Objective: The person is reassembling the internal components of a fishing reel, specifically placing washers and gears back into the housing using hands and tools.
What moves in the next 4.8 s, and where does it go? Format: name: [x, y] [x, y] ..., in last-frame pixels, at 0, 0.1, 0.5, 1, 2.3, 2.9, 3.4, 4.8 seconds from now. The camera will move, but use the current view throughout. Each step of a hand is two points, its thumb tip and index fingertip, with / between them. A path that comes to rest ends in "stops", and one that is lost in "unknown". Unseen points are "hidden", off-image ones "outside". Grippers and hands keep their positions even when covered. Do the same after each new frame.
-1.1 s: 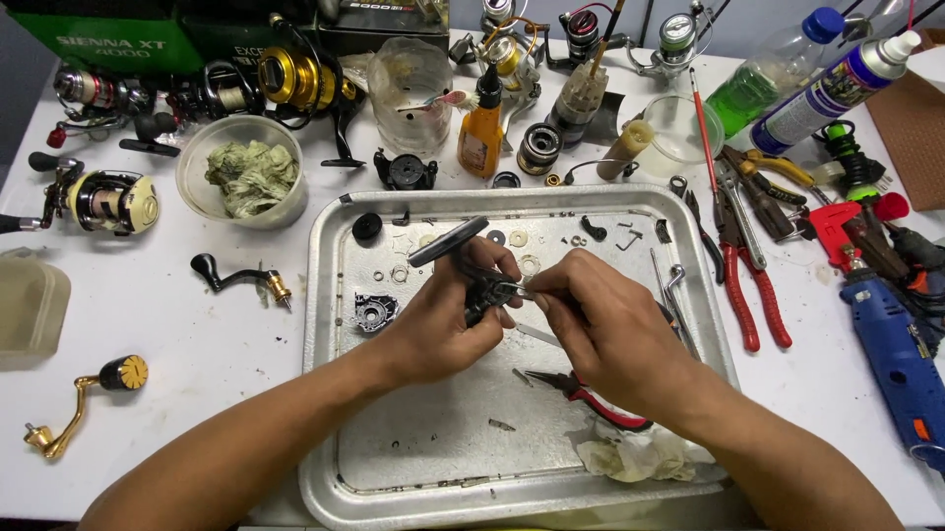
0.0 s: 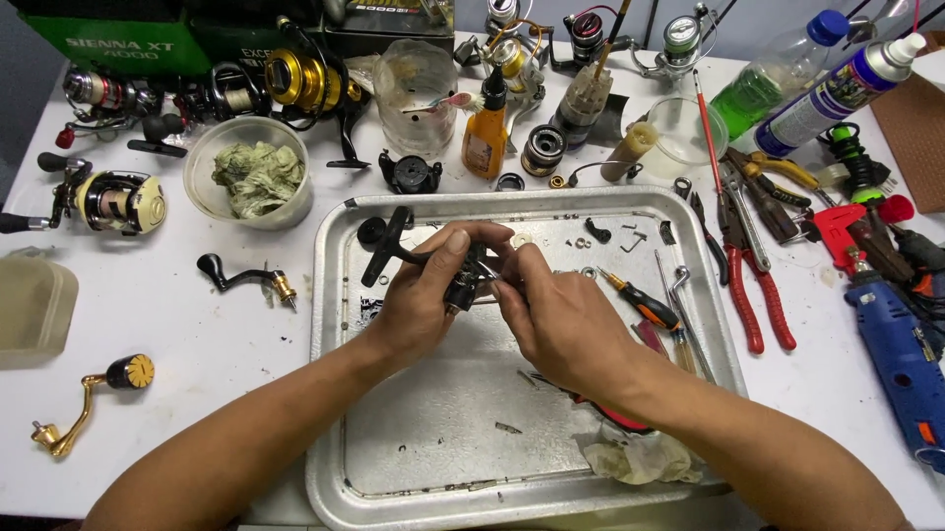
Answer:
black fishing reel housing: [464, 273] [461, 272] [448, 261] [446, 262] [454, 262] [444, 253] stops
metal tweezers: [493, 274] [489, 272] [467, 263] [463, 259] [482, 261] [474, 260] [467, 263] [465, 262]
left hand: [460, 235]/[503, 229] [456, 234]/[495, 228] [438, 228]/[468, 226] [439, 229]/[468, 230] [446, 228]/[476, 224] [466, 261]/[476, 234] [452, 262]/[466, 235] [460, 273]/[449, 250]
right hand: [492, 287]/[501, 279] [490, 286]/[502, 280] [473, 280]/[482, 275] [466, 273]/[470, 270] [491, 273]/[493, 269] [486, 276]/[489, 271] [475, 283]/[481, 272] [472, 276]/[481, 272]

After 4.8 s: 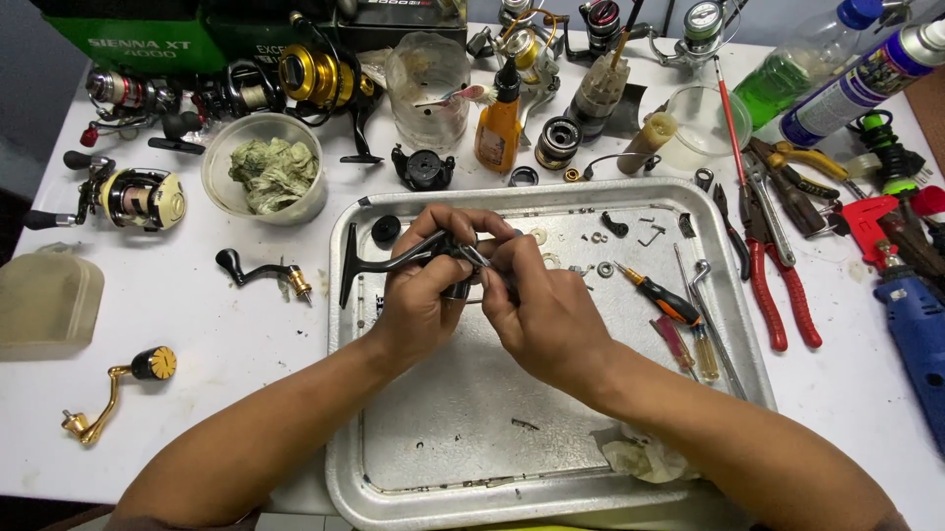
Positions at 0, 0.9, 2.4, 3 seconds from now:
black fishing reel housing: [453, 257] [472, 263] [477, 268] [468, 279]
metal tweezers: [478, 258] [510, 263] [510, 261] [520, 272]
left hand: [473, 269]/[462, 246] [485, 263]/[491, 230] [483, 273]/[487, 231] [460, 222]/[496, 232]
right hand: [485, 273]/[494, 269] [513, 272]/[512, 271] [518, 274]/[517, 273] [538, 282]/[544, 276]

